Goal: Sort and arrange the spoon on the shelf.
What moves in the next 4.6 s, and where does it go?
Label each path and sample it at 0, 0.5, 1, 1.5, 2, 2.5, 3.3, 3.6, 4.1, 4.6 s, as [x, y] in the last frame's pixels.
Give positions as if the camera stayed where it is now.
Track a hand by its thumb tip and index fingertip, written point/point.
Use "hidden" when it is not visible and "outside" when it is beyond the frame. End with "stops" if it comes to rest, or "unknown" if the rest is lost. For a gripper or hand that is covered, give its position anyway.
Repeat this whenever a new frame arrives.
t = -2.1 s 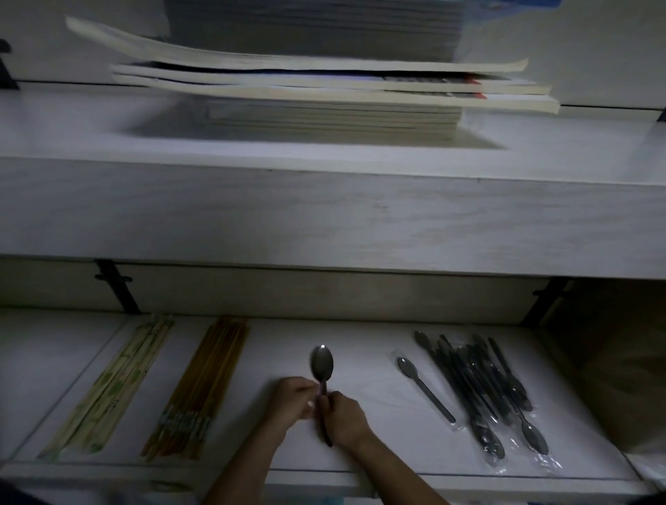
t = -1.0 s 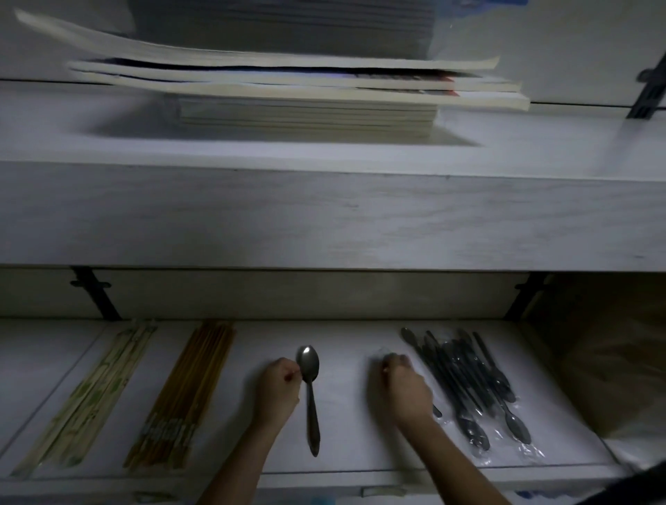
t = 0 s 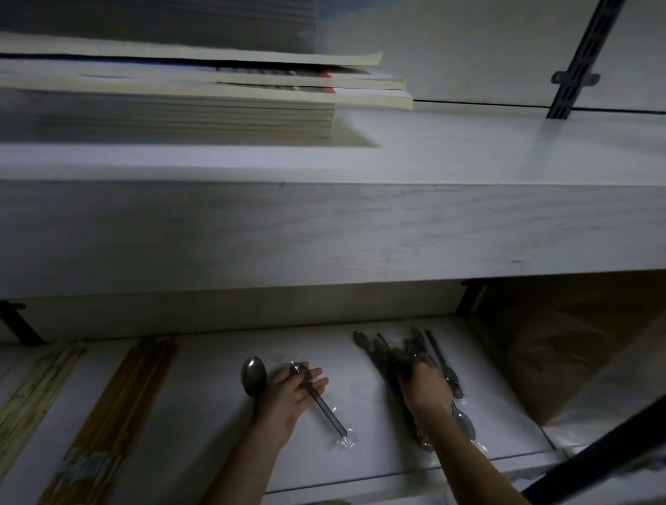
stack of wrapped plastic spoons: [318, 400] [335, 396] [322, 383] [328, 395] [330, 409] [344, 404] [336, 387] [336, 389] [343, 396] [338, 407]
left hand: [305, 370]/[313, 368] [323, 366]/[329, 360] [317, 361]/[333, 362] [318, 370]/[329, 364] [317, 376]/[325, 371] [332, 371]/[341, 366] [331, 374]/[344, 366] [325, 365]/[342, 367] [334, 366]/[348, 363] [321, 373]/[334, 370]
right hand: [398, 367]/[407, 359] [370, 350]/[365, 345] [325, 432]/[320, 387] [329, 401]/[331, 422] [391, 377]/[398, 375] [389, 358]/[393, 354] [347, 417]/[334, 383] [358, 426]/[336, 388] [346, 400]/[348, 426] [386, 381]/[394, 375]

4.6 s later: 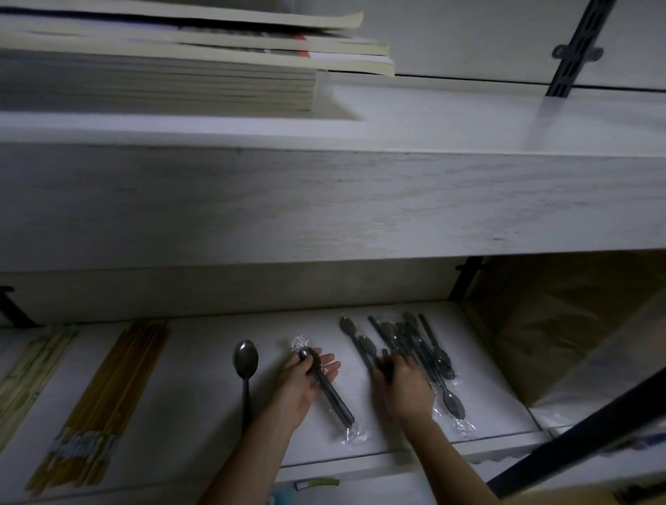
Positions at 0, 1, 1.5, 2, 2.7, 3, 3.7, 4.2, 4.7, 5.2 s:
stack of wrapped plastic spoons: [328, 388] [331, 381] [329, 380] [325, 380] [318, 374] [322, 376] [328, 385] [333, 392] [333, 393] [344, 393]
wrapped gray plastic spoon: [358, 344] [358, 344] [358, 344] [358, 344] [319, 368] hidden hidden hidden hidden hidden
wrapped gray plastic spoon: [376, 358] [330, 374] [329, 377] hidden hidden hidden hidden hidden hidden hidden
wrapped gray plastic spoon: hidden [388, 372] [388, 372] [388, 372] [388, 372] [388, 372] [388, 372] [390, 382] [412, 366] [373, 377]
left hand: [312, 356]/[324, 353] [319, 358]/[336, 354] [319, 351]/[331, 353] [306, 355]/[320, 354] [302, 353]/[310, 344] [305, 349]/[323, 348] [310, 353]/[323, 354] [314, 359]/[327, 361] [317, 360]/[328, 363] [331, 355]/[342, 352]
right hand: [376, 364]/[385, 358] [339, 382]/[330, 388] [334, 374]/[334, 375] [328, 367]/[335, 388] [322, 362]/[326, 379] [326, 369]/[335, 385] [353, 377]/[355, 387] [390, 414]/[402, 395] [412, 382]/[420, 391] [368, 361]/[378, 365]

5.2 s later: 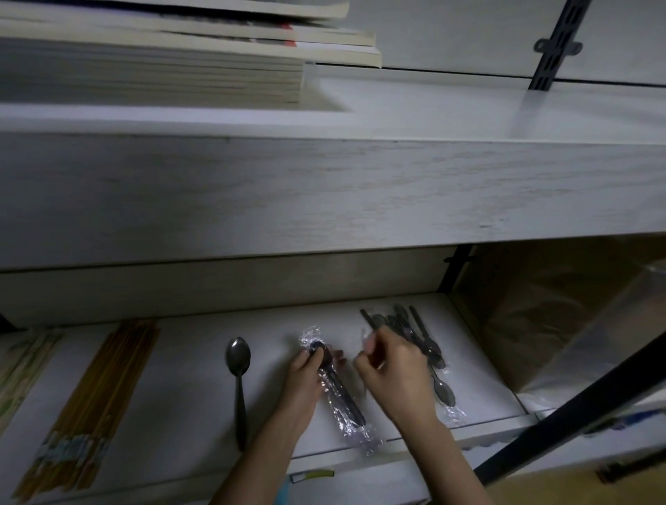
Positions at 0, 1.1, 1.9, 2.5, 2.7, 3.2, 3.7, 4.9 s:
wrapped gray plastic spoon: [366, 367] [335, 398] [343, 400] hidden hidden hidden hidden hidden
wrapped gray plastic spoon: [390, 386] [390, 386] [390, 386] [390, 386] [390, 386] [390, 386] [400, 382] [354, 387]
left hand: [324, 350]/[335, 346] [329, 358]/[338, 354] [334, 351]/[342, 356] [321, 344]/[331, 351] [320, 346]/[331, 351] [323, 364]/[329, 362] [330, 363]/[335, 362] [331, 350]/[351, 353]
right hand: [360, 353]/[370, 357] [325, 367]/[333, 363] [329, 363]/[334, 362] [333, 385]/[343, 380] [342, 388]/[340, 388] [330, 397]/[337, 406] [400, 389]/[406, 389] [337, 360]/[340, 353]

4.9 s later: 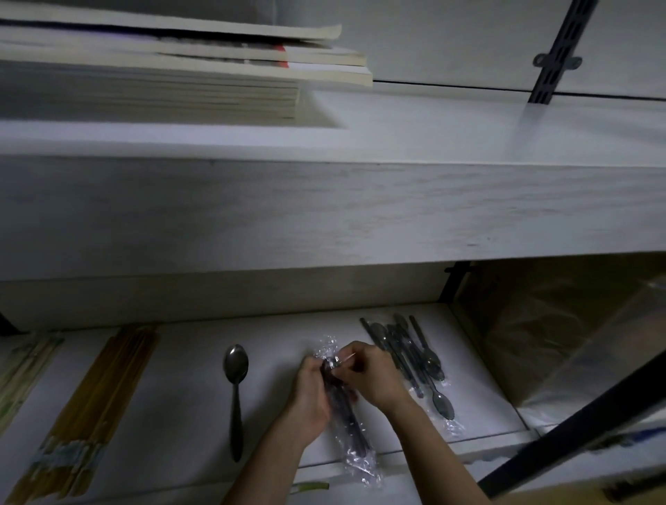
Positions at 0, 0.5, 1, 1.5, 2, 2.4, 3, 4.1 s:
stack of wrapped plastic spoons: [342, 406] [345, 391] [364, 388] [367, 386] [377, 392] [383, 395] [386, 391] [354, 386]
wrapped gray plastic spoon: [434, 390] [434, 390] [443, 379] [456, 345] [403, 371] [387, 393] [387, 388] hidden
left hand: [328, 360]/[348, 364] [336, 364]/[348, 368] [345, 357]/[355, 360] [347, 354]/[360, 359] [366, 355]/[379, 357] [364, 352]/[386, 354] [371, 345]/[395, 352] [347, 359]/[351, 358]
right hand: [335, 369]/[337, 363] [336, 391]/[349, 381] [427, 380]/[444, 374] [465, 354]/[463, 346] [390, 330]/[393, 328] [372, 362]/[383, 349] [368, 353]/[381, 349] [395, 353]/[401, 352]

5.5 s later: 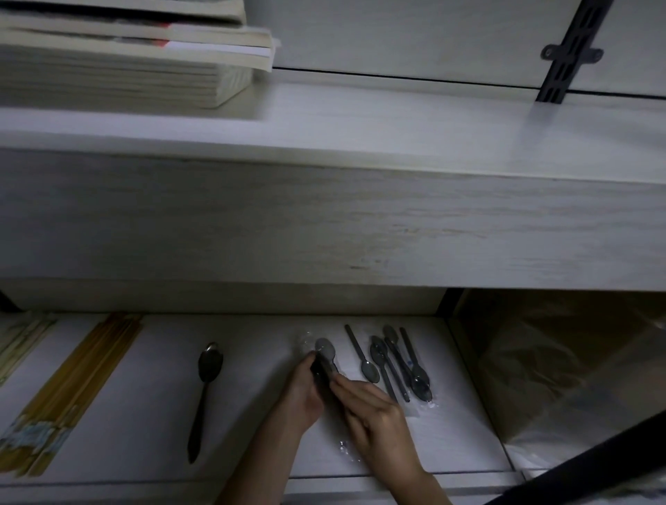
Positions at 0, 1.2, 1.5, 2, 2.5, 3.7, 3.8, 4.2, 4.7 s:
stack of wrapped plastic spoons: [327, 388] [330, 391] [325, 381] [329, 380] [331, 380] [316, 383] [315, 382] [311, 380] [318, 383]
wrapped gray plastic spoon: [335, 370] [330, 387] hidden hidden hidden hidden hidden hidden hidden
wrapped gray plastic spoon: [361, 354] [361, 354] [361, 354] [361, 354] [361, 354] [355, 354] [353, 356] [371, 346] [365, 371]
left hand: [318, 351]/[333, 360] [319, 355]/[329, 361] [321, 343]/[324, 359] [324, 345]/[329, 352] [335, 369]/[342, 377] [318, 356]/[325, 362] [317, 355]/[324, 362] [316, 353]/[323, 357] [322, 355]/[329, 362]
right hand: [344, 402]/[327, 377] [346, 403]/[330, 376] [341, 415]/[323, 386] [325, 390]/[330, 407] [325, 390]/[323, 386] [372, 358]/[374, 349] [374, 356]/[373, 346] [399, 345]/[403, 334] [384, 376]/[399, 374]

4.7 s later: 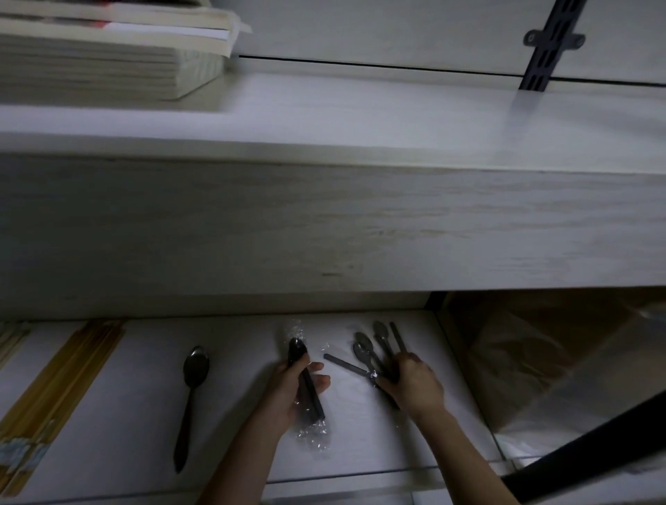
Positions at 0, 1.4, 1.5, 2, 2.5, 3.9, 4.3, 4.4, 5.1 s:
stack of wrapped plastic spoons: [308, 383] [310, 386] [310, 387] [306, 390] [312, 388] [336, 418] [336, 420] [339, 420] [304, 393]
wrapped gray plastic spoon: [355, 369] [358, 387] [358, 387] [354, 362] [399, 363] [349, 339] [345, 341] [341, 342] [425, 342]
wrapped gray plastic spoon: [367, 357] [367, 357] [372, 365] [362, 361] [408, 362] [350, 343] [350, 346] [346, 347] [433, 340]
left hand: [311, 354]/[319, 361] [314, 357]/[320, 363] [314, 358]/[321, 364] [309, 360]/[315, 365] [316, 359]/[324, 366] [360, 379]/[364, 390] [370, 390]/[362, 397] [365, 391]/[361, 394] [310, 362]/[316, 373]
right hand: [374, 373]/[390, 370] [351, 380]/[383, 354] [346, 379]/[379, 360] [369, 370]/[367, 355] [401, 380]/[415, 377] [353, 363]/[349, 354] [345, 366]/[343, 354] [341, 366]/[341, 353] [411, 350]/[418, 361]

